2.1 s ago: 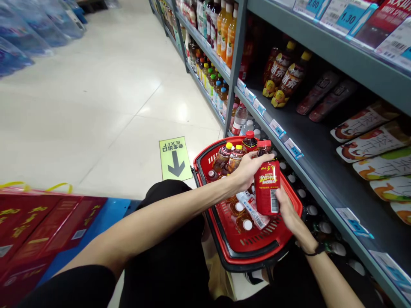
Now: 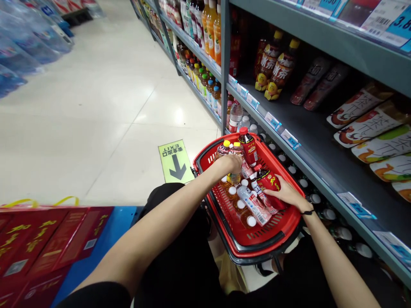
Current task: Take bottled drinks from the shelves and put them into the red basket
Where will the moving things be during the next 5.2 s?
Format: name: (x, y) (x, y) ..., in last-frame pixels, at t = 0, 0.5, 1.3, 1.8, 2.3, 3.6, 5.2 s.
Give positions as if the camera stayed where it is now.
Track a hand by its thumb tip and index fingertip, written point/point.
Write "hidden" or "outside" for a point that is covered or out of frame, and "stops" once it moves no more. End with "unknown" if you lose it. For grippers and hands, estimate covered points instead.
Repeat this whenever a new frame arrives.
right hand: (267, 189)/(272, 175) (266, 190)/(273, 175) (265, 189)/(273, 175) (269, 188)/(275, 179) (271, 190)/(275, 183) (277, 185)/(281, 183) (280, 199)/(278, 195)

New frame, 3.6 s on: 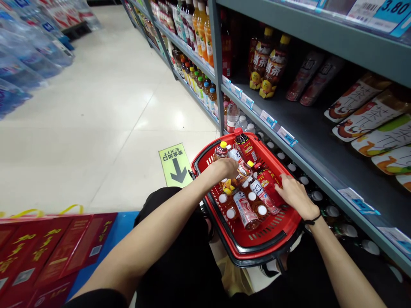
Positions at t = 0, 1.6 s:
right hand: (277, 184)/(281, 181) (280, 198)/(278, 193)

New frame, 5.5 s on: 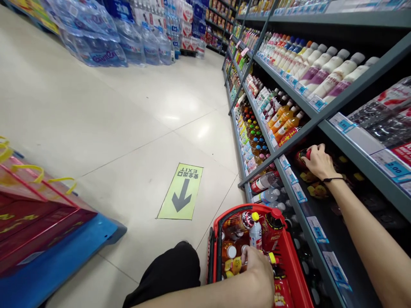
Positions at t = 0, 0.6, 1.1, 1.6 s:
red herbal tea bottle with red cap: (304, 157) (309, 170) (345, 229) outside
left hand: (263, 306)/(264, 277) (267, 301)/(265, 280) (329, 275)/(312, 210) outside
right hand: (303, 157)/(309, 151) (315, 166)/(324, 161) (380, 223)/(390, 219) outside/(398, 301)

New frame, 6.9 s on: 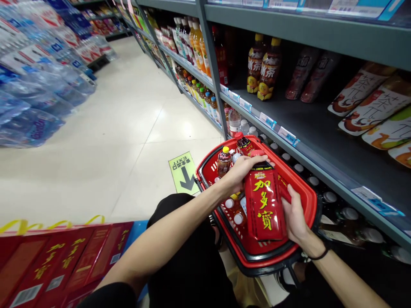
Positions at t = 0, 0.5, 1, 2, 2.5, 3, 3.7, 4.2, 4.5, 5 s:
red herbal tea bottle with red cap: (265, 201) (258, 182) (264, 178) (276, 171) (268, 184) (268, 195) (267, 201) (265, 203) stops
iced tea bottle with yellow cap: hidden (241, 188) (241, 188) (241, 188) (241, 188) (245, 183) (250, 178) stops
left hand: (271, 158)/(271, 163) (250, 154)/(254, 156) (251, 155)/(255, 155) (258, 145)/(262, 148) (269, 159)/(265, 161) (266, 175)/(268, 173) (265, 184)/(258, 183) (254, 190)/(255, 184) (254, 192)/(254, 188) (292, 252)/(282, 220)
right hand: (285, 183)/(261, 183) (301, 186)/(272, 181) (310, 189)/(279, 188) (318, 175)/(289, 180) (288, 177)/(271, 181) unknown

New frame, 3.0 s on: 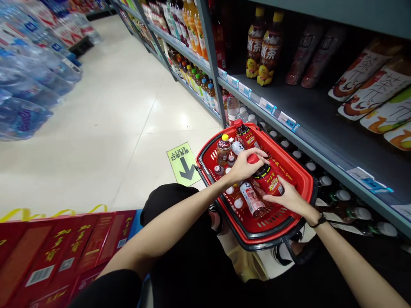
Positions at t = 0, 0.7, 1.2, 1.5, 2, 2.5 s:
red herbal tea bottle with red cap: (266, 180) (265, 187) (264, 188) stops
left hand: (265, 159)/(267, 157) (263, 169)/(256, 170) (253, 176)/(254, 170) (253, 177)/(253, 174) (288, 229)/(280, 202) (275, 227)/(291, 221)

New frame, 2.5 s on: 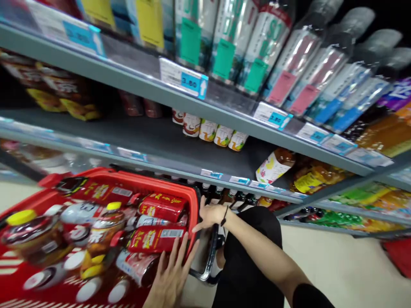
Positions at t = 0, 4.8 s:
left hand: (182, 270)/(195, 246) outside
right hand: (195, 234)/(202, 200) (207, 280)/(212, 274)

